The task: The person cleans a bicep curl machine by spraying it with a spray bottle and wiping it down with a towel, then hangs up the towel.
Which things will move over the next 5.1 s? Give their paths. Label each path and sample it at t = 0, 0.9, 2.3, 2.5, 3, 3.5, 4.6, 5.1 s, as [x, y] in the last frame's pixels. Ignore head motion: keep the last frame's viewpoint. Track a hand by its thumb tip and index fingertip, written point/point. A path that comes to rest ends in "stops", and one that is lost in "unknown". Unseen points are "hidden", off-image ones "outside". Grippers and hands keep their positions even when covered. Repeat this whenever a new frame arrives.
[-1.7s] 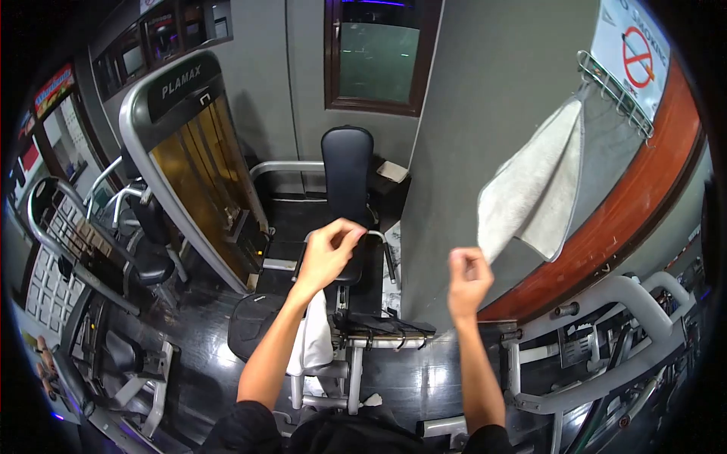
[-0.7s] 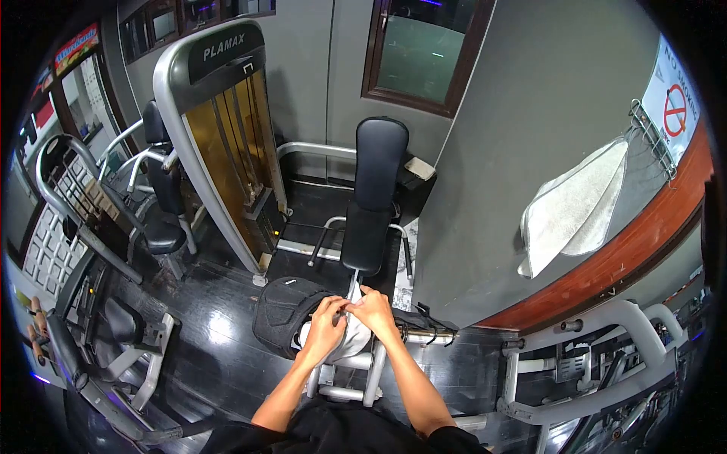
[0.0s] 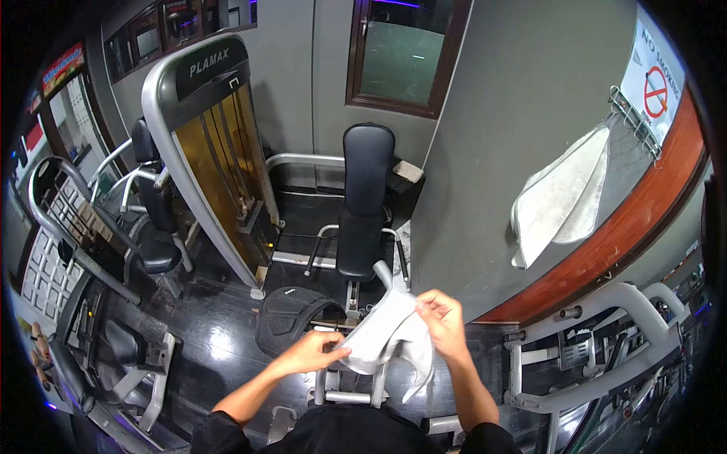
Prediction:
white towel with grey trim: [390, 333] [426, 174] [584, 253] [588, 239] [584, 207] [566, 202] [555, 211] [555, 211]
left hand: [347, 352]/[345, 351] [356, 84]/[348, 93] [623, 162]/[616, 160] [635, 168]/[626, 166] [622, 113]/[611, 110] [606, 114]/[596, 114] [316, 341]/[318, 343] [275, 324]/[263, 324]
right hand: [416, 306]/[413, 306] [527, 155]/[513, 156] [624, 181]/[615, 176] [635, 176]/[625, 168] [625, 122]/[619, 119] [608, 118]/[603, 118] [396, 304]/[391, 298] [301, 353]/[309, 344]

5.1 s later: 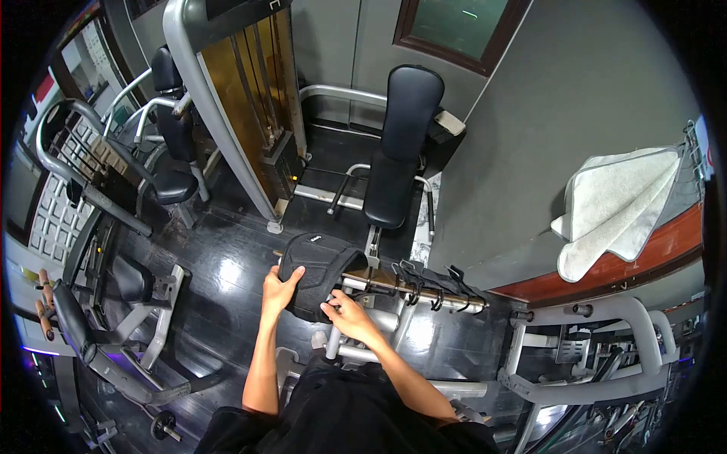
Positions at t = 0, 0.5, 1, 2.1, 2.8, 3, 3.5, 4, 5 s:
black weightlifting belt: [316, 274] [289, 272] [242, 258] [131, 267] [162, 264] [159, 261] [175, 244] [185, 227] [219, 278]
left hand: [297, 269]/[282, 267] [278, 265]/[262, 259] [222, 252]/[220, 241] [55, 257]/[62, 243] [78, 224]/[85, 217] [84, 225]/[95, 214] [220, 303]/[226, 298] [225, 311]/[231, 304] [240, 310]/[238, 293]
right hand: [323, 305]/[331, 294] [299, 319]/[307, 301] [264, 319]/[271, 303] [225, 302]/[229, 290] [284, 327]/[272, 322] [256, 335]/[261, 333] [251, 329]/[251, 325] [238, 303]/[241, 296] [172, 233]/[177, 178]

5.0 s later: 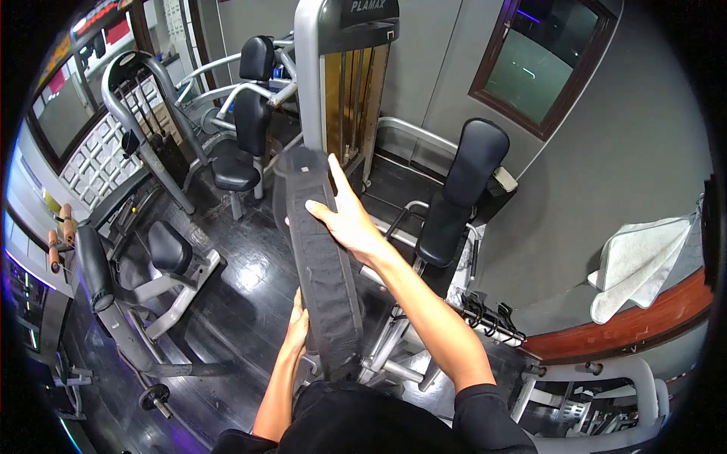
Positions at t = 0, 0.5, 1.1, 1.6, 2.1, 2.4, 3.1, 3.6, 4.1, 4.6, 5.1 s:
black weightlifting belt: [320, 267] [321, 310] [323, 281] [328, 282] [327, 285] [321, 280] [319, 290] [339, 315] [346, 326] [347, 303] [325, 294]
left hand: [314, 305]/[311, 289] [299, 304]/[318, 307] [303, 310]/[300, 299] [308, 303]/[307, 296] [318, 301]/[313, 282] [309, 282]/[303, 276] [310, 299]/[295, 278] [310, 281]/[306, 276] [310, 283]/[307, 282] [319, 291]/[313, 290] [317, 291]/[313, 287]
right hand: [304, 208]/[320, 160] [329, 250]/[320, 250] [334, 236]/[331, 230] [334, 251]/[330, 243] [331, 268]/[328, 254] [333, 288]/[346, 266] [325, 293]/[331, 281] [357, 335]/[362, 285] [396, 385]/[390, 359] [380, 359]/[380, 340] [333, 296]/[334, 288]

